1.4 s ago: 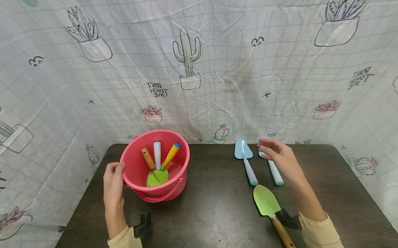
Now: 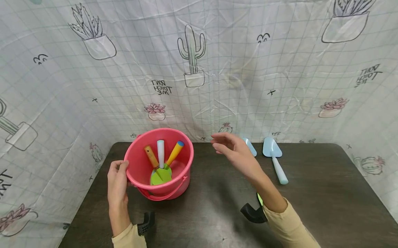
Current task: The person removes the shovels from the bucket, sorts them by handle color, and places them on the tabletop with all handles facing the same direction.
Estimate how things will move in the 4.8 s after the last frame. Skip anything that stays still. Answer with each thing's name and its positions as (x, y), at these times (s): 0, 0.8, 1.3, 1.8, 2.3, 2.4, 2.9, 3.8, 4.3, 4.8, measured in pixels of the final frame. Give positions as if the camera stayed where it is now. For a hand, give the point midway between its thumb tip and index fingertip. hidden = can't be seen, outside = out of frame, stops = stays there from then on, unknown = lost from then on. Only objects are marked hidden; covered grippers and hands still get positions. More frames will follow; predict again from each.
light blue shovel with white handle: (161, 157) (161, 157) (161, 157) (161, 157) (161, 157) (161, 157) (161, 159) (156, 162) (161, 165) (172, 163)
right hand: (219, 141) (180, 139) (170, 141) (168, 139) (163, 143) (163, 143) (162, 143) (161, 153) (165, 156) (177, 160)

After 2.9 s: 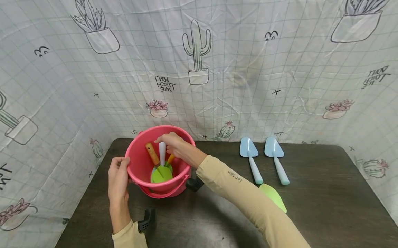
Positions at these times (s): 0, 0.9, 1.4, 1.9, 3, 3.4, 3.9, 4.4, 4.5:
light blue shovel with white handle: (162, 157) (158, 160) (163, 163) (174, 161) (179, 162) (176, 153) (170, 140) (181, 126) (183, 124)
right hand: (164, 141) (163, 150) (167, 153) (178, 158) (184, 159) (185, 150) (184, 137) (191, 128) (193, 126)

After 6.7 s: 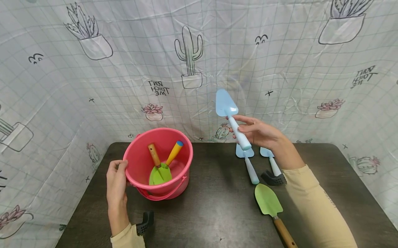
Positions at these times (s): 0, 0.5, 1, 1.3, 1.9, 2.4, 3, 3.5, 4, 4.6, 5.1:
light blue shovel with white handle: (232, 120) (238, 121) (244, 126) (251, 128) (262, 137) (271, 141) (283, 146) (289, 148) (294, 153) (296, 158) (296, 159)
right hand: (240, 124) (246, 125) (251, 129) (258, 132) (268, 140) (278, 144) (290, 149) (293, 151) (300, 156) (303, 160) (304, 161)

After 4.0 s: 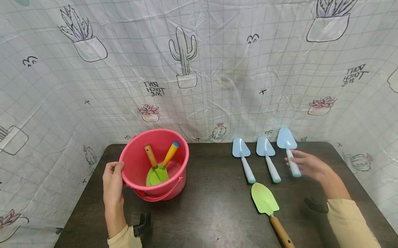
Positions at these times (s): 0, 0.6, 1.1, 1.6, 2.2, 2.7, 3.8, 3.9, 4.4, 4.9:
light blue shovel with white handle: (289, 152) (292, 156) (291, 156) (292, 157) (293, 158) (288, 154) (280, 150) stops
right hand: (295, 154) (299, 158) (300, 159) (300, 160) (301, 162) (301, 162) (302, 154) (302, 153) (293, 143) (277, 133)

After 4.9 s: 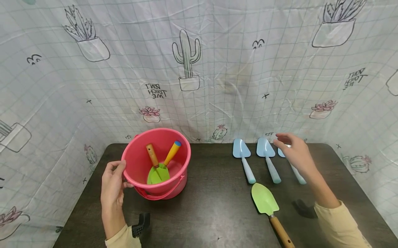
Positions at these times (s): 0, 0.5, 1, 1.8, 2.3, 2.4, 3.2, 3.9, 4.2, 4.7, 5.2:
right hand: (280, 137) (259, 131) (232, 132) (194, 141) (177, 145) (176, 145) (168, 151) (172, 155) (171, 150) (172, 140) (172, 142)

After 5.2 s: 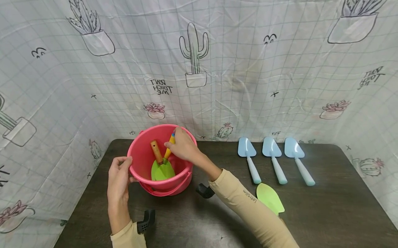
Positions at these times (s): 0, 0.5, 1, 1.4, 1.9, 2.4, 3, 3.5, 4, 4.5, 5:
green shovel with yellow handle: (166, 158) (163, 158) (161, 161) (164, 155) (169, 144) (177, 137) (179, 138) (183, 129) (179, 134) (190, 140) (200, 141)
right hand: (176, 139) (174, 140) (169, 150) (170, 147) (179, 133) (192, 126) (204, 127) (210, 128) (197, 136) (201, 144) (206, 143)

